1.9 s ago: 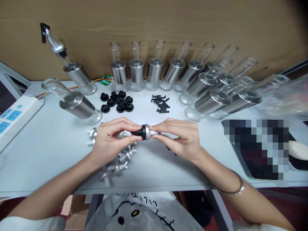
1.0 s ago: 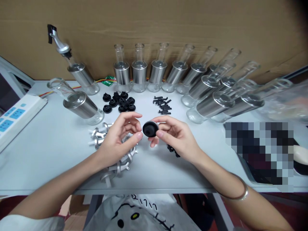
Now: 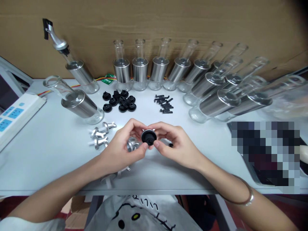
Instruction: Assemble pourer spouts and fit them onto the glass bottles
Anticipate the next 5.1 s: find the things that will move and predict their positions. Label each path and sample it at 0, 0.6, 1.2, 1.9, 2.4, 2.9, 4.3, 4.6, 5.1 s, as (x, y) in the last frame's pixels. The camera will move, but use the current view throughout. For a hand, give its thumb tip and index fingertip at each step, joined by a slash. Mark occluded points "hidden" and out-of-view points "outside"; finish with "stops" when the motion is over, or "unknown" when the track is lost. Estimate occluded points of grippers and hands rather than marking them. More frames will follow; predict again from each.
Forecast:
left hand: (146, 143)/(148, 132) (145, 143)/(145, 133) (144, 150)/(144, 140) (142, 151)/(142, 147) (142, 147)/(142, 137) (143, 145)/(146, 132) (148, 141)/(150, 133) (146, 140)/(149, 132) (151, 144)/(155, 128)
right hand: (152, 143)/(146, 133) (153, 144)/(145, 134) (156, 151)/(147, 138) (156, 152)/(148, 145) (155, 149)/(146, 139) (153, 148)/(147, 138) (155, 145)/(157, 134) (152, 145)/(155, 134) (153, 143)/(154, 134)

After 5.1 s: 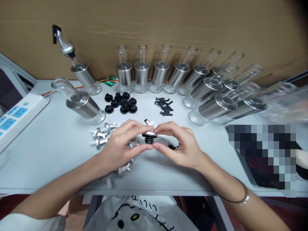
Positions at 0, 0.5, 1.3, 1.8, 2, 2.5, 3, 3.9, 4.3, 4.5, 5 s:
silver pourer spout with black stopper: (150, 133) (150, 133) (153, 140) (153, 139) (153, 139) (153, 137) stops
black plastic spout lever: hidden hidden (166, 116) (167, 114) (160, 113) (155, 121) (154, 121) (153, 119) (153, 123) stops
left hand: (151, 145)/(156, 129) (151, 144)/(156, 130) (153, 148)/(158, 141) (155, 150)/(158, 139) (155, 150)/(158, 139) (154, 149)/(158, 138) (153, 147)/(156, 136) (150, 145)/(154, 132) (150, 147)/(155, 135) stops
right hand: (154, 143)/(154, 135) (152, 142)/(153, 135) (173, 119)/(171, 118) (173, 119)/(172, 120) (165, 119)/(165, 117) (160, 128)/(154, 124) (159, 129)/(154, 125) (153, 142)/(150, 118) (155, 143)/(148, 121) (155, 142)/(148, 125) (156, 141)/(150, 126)

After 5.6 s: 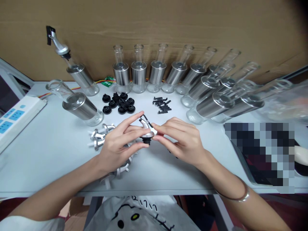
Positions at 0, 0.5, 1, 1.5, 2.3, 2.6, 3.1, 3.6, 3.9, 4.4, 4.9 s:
silver pourer spout with black stopper: (147, 133) (148, 135) (147, 132) (150, 137) (154, 143) (153, 140) (153, 137) (166, 123) (171, 121) (182, 116) (186, 110)
black plastic spout lever: (147, 119) (148, 121) (147, 115) (152, 124) (158, 130) (159, 128) (158, 127) (170, 110) (175, 106) (186, 103) (197, 99)
glass bottle with steel sleeve: (80, 106) (80, 106) (80, 106) (80, 106) (80, 106) (80, 106) (80, 106) (80, 106) (81, 107) hidden (160, 124)
left hand: (148, 144)/(151, 132) (148, 145)/(151, 133) (146, 142)/(152, 130) (148, 147)/(154, 135) (152, 154)/(153, 136) (151, 152)/(140, 150) (154, 155)/(148, 135) (52, 79)/outside (65, 82)/(61, 78) unknown
right hand: (154, 137)/(150, 130) (154, 138)/(150, 129) (154, 136)/(150, 132) (166, 125)/(162, 127) (151, 140)/(147, 132) (153, 154)/(149, 144) (154, 142)/(148, 138) (172, 117)/(159, 122) (179, 114)/(164, 121) (189, 108)/(174, 117) (190, 109)/(177, 107)

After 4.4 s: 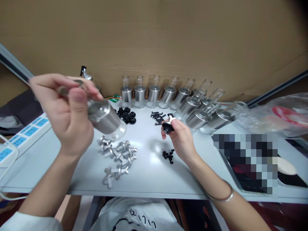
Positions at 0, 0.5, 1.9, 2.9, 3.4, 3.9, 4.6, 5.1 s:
silver pourer spout with black stopper: (168, 124) (171, 120) (158, 115) (155, 112) (153, 112) (154, 112) (154, 111) (151, 115)
black plastic spout lever: (171, 116) (179, 112) (160, 102) (159, 103) (158, 102) (158, 102) (158, 103) (154, 104)
glass bottle with steel sleeve: (103, 117) (153, 129) (152, 133) (151, 130) (150, 129) (150, 129) (151, 129) (147, 132)
left hand: (80, 92)/(66, 88) (162, 122)/(156, 118) (166, 126)/(161, 129) (162, 123)/(158, 120) (160, 121)/(157, 118) (160, 121)/(159, 117) (159, 120)/(158, 108) (150, 106)/(155, 117)
right hand: (171, 119)/(164, 126) (173, 119)/(166, 118) (158, 111)/(153, 116) (155, 109)/(160, 115) (155, 109)/(156, 112) (156, 110)/(155, 112) (186, 159)/(194, 143) (162, 155)/(159, 144)

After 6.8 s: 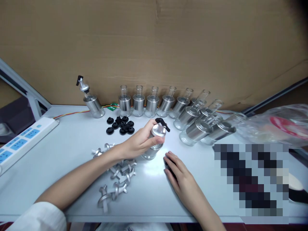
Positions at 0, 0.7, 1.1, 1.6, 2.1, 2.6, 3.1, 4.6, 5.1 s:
silver pourer spout with black stopper: (159, 130) (86, 74) (102, 84) stops
black plastic spout lever: (163, 124) (81, 63) (101, 78) stops
glass bottle with steel sleeve: (153, 145) (102, 100) (109, 103) stops
left hand: (165, 137)/(162, 131) (101, 79)/(91, 72) (110, 87)/(104, 83) (112, 95)/(103, 81) (117, 104)/(117, 86) (142, 159)/(149, 148) (143, 160)/(149, 148) (162, 167)/(163, 169) (168, 171)/(170, 175)
right hand: (166, 169)/(161, 158) (166, 169)/(162, 158) (166, 169)/(162, 158) (165, 173)/(163, 157) (184, 166)/(177, 163) (167, 161)/(163, 166) (170, 155)/(165, 158) (182, 159)/(179, 161) (182, 161)/(179, 163)

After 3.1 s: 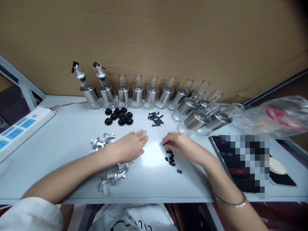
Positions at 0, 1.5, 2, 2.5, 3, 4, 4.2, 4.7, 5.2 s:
left hand: (142, 149)/(148, 139) (160, 155)/(161, 157) (165, 159)/(167, 163) (162, 156)/(167, 160) (159, 154)/(161, 159) (161, 150)/(165, 156) (164, 156)/(162, 160) (159, 157)/(158, 161) (158, 156)/(159, 158)
right hand: (168, 144)/(163, 147) (179, 148)/(176, 150) (179, 150)/(176, 152) (180, 160)/(172, 158) (182, 162)/(176, 166) (174, 158)/(170, 161) (179, 153)/(177, 155) (183, 160)/(178, 162) (171, 164)/(171, 163)

